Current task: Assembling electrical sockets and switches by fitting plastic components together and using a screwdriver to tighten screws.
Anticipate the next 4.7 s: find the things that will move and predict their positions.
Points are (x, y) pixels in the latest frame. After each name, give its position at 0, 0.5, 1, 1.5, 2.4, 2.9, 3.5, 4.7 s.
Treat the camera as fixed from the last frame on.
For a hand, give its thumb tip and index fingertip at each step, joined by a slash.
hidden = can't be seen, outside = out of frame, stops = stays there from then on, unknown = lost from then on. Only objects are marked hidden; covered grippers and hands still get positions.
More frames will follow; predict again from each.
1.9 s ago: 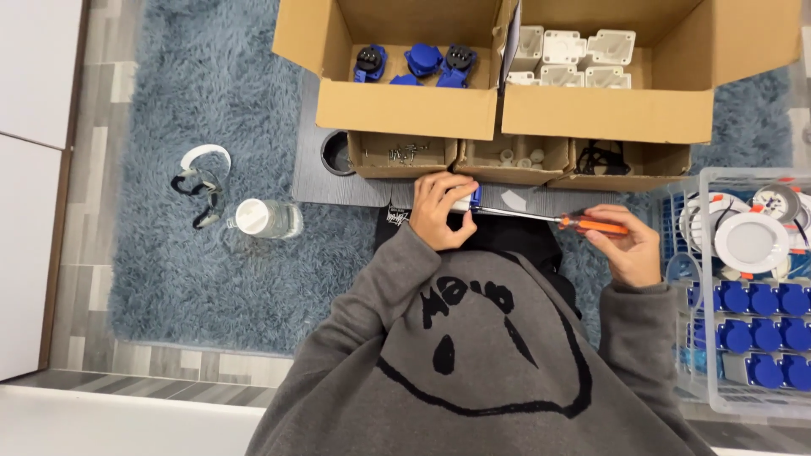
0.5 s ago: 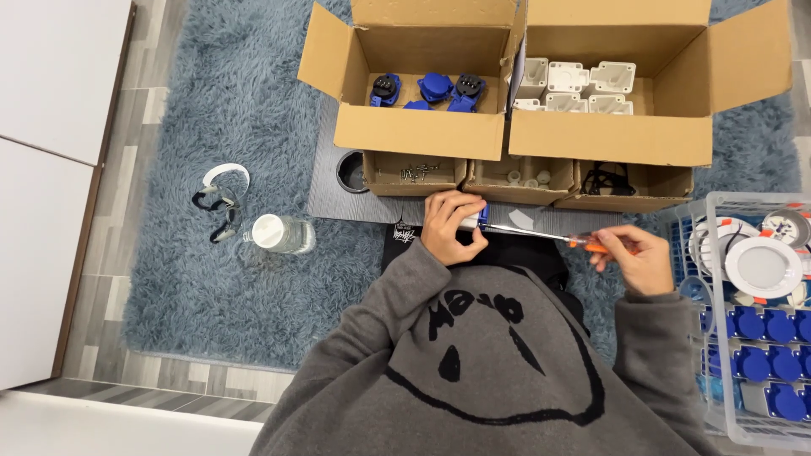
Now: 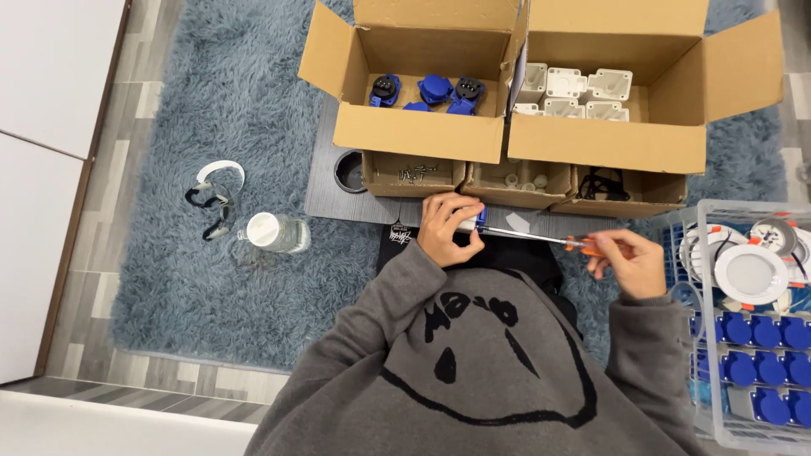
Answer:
orange-handled screwdriver: (572, 243) (570, 243) (570, 245) (573, 246) (576, 248) (578, 248) (587, 248) (597, 248)
right hand: (599, 239)/(592, 239) (604, 236)/(596, 244) (605, 239)/(591, 241) (610, 241)/(594, 236) (602, 257)/(605, 245) (608, 247)/(605, 241) (622, 258)/(624, 246) (645, 255)/(643, 247)

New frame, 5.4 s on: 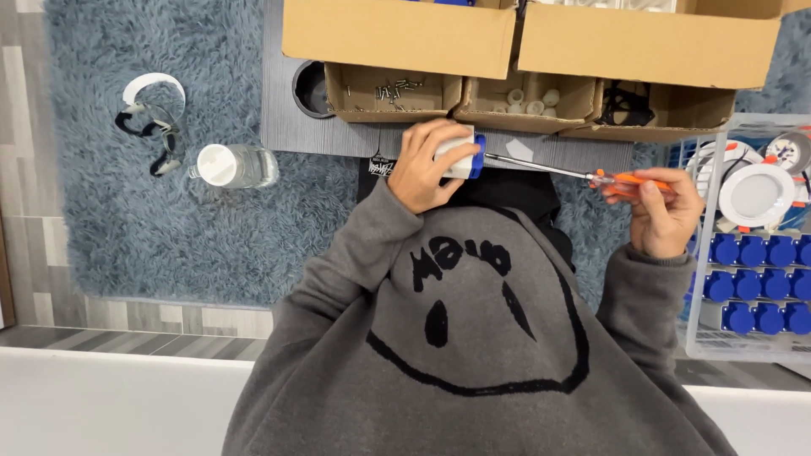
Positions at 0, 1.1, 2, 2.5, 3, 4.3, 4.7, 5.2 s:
orange-handled screwdriver: (594, 177) (581, 176) (573, 179) (574, 177) (573, 179) (572, 172) stops
left hand: (464, 169)/(477, 147) (485, 174)/(482, 141) (473, 163)/(479, 146) (472, 163)/(479, 144) (471, 164)/(478, 145) (473, 160)/(480, 140) (474, 157)/(481, 137) (474, 151)/(483, 131)
right hand: (648, 183)/(647, 175) (629, 178)/(628, 172) (594, 198)/(606, 180) (598, 195)/(612, 174) (599, 195)/(612, 175) (594, 186)/(605, 169) (596, 176)/(598, 168) (603, 167)/(601, 163)

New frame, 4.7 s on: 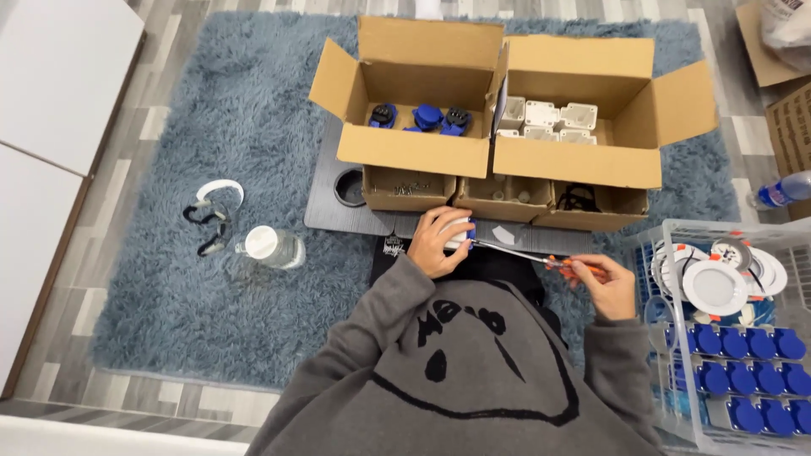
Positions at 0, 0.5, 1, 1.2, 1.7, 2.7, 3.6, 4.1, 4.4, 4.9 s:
orange-handled screwdriver: (550, 262) (552, 259) (557, 255) (557, 252) (561, 259) (579, 260) (574, 254) (569, 259) stops
left hand: (471, 240)/(476, 225) (471, 236)/(477, 221) (474, 236)/(479, 220) (472, 236)/(478, 219) (473, 240)/(478, 223) (439, 199)/(448, 194) (469, 254)/(469, 216) (462, 247)/(470, 231) (478, 248)/(472, 239) (476, 244)/(478, 232)
right hand: (574, 264)/(574, 257) (578, 256)/(577, 254) (582, 249)/(580, 251) (577, 256)/(584, 248) (586, 257)/(586, 254) (611, 269)/(616, 263) (620, 255)/(621, 254) (616, 257)/(615, 257) (612, 257)/(611, 258) (609, 256)/(608, 256)

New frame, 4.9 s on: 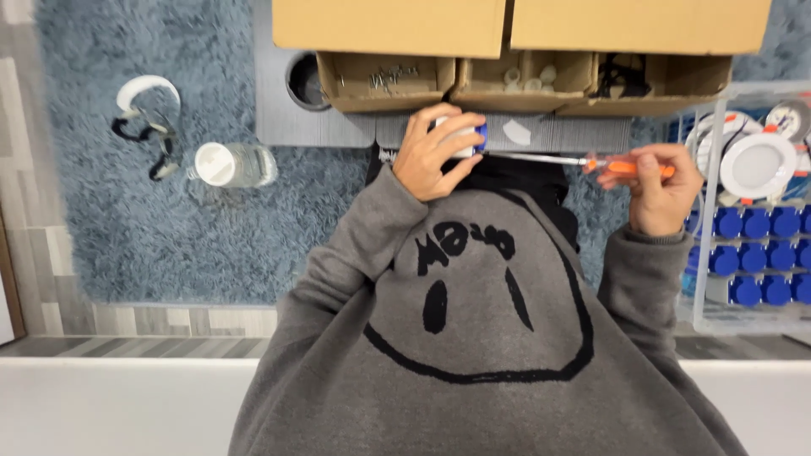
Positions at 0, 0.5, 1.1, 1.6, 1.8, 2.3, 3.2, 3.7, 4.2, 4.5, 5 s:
right hand: (645, 156)/(644, 155) (604, 184)/(619, 171) (607, 175)/(614, 161) (606, 171)/(609, 161) (603, 183)/(618, 164) (608, 170)/(615, 152) (611, 170)/(613, 163) (603, 175)/(616, 162) (603, 170)/(610, 160) (605, 171)/(606, 153) (607, 168)/(603, 154)

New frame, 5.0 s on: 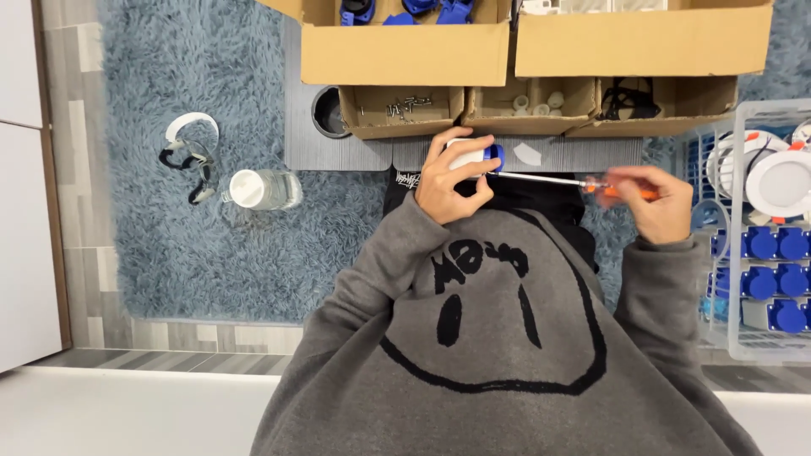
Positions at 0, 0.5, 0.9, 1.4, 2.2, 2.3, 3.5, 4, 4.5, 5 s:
orange-handled screwdriver: (587, 185) (598, 181) (605, 183) (611, 181) (603, 178) (605, 178) (596, 184) (588, 186) stops
left hand: (482, 178)/(498, 163) (487, 177)/(497, 164) (491, 173)/(497, 165) (425, 124)/(421, 122) (487, 182)/(483, 137) (484, 182)/(480, 137) (490, 181)/(492, 157) (485, 176)/(492, 160) (483, 177)/(493, 162) (478, 179)/(489, 164)
right hand: (621, 186)/(615, 173) (622, 194)/(636, 183) (630, 196)/(645, 186) (639, 195)/(653, 186) (637, 199)/(650, 180) (649, 192)/(661, 177) (646, 181)/(652, 177) (634, 180)/(628, 193) (620, 194)/(623, 168) (614, 197)/(630, 180)

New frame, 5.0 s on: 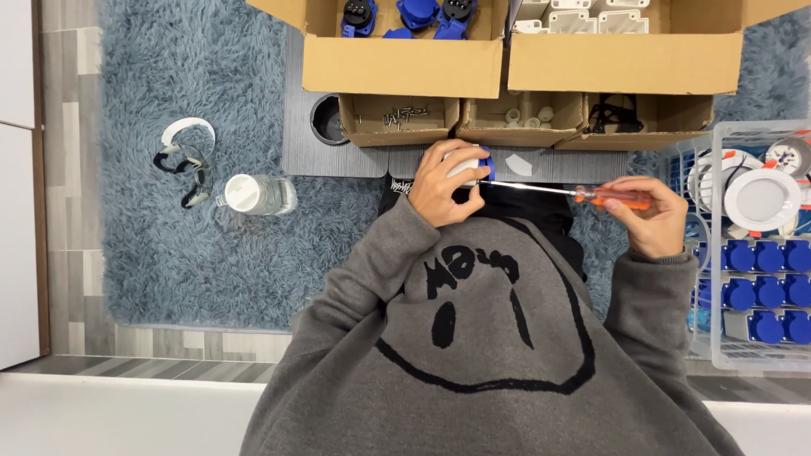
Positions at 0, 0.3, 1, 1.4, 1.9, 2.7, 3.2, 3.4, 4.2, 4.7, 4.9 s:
white socket with blue cap: (470, 166) (470, 166) (469, 163) (470, 168) (470, 168) (473, 165) (460, 173) (460, 173) (466, 184) (452, 173) (451, 171)
orange-handled screwdriver: (578, 194) (575, 196) (575, 192) (577, 194) (578, 203) (594, 199) (583, 180) (575, 176) (564, 166) stops
left hand: (475, 187)/(486, 173) (473, 186)/(485, 174) (473, 184)/(484, 174) (473, 186)/(485, 177) (479, 189)/(488, 181) (492, 185)/(492, 181) (390, 119)/(394, 106) (407, 133)/(412, 122) (465, 199)/(483, 176) (469, 198)/(479, 157) (470, 196)/(473, 160)
right hand: (606, 207)/(620, 191) (613, 189)/(603, 187) (606, 203)/(608, 184) (600, 210)/(619, 184) (605, 210)/(611, 199) (620, 208)/(627, 194) (613, 192)/(620, 179) (603, 191)/(611, 171) (583, 181)/(588, 171) (583, 178)/(589, 169) (568, 186)/(572, 181)

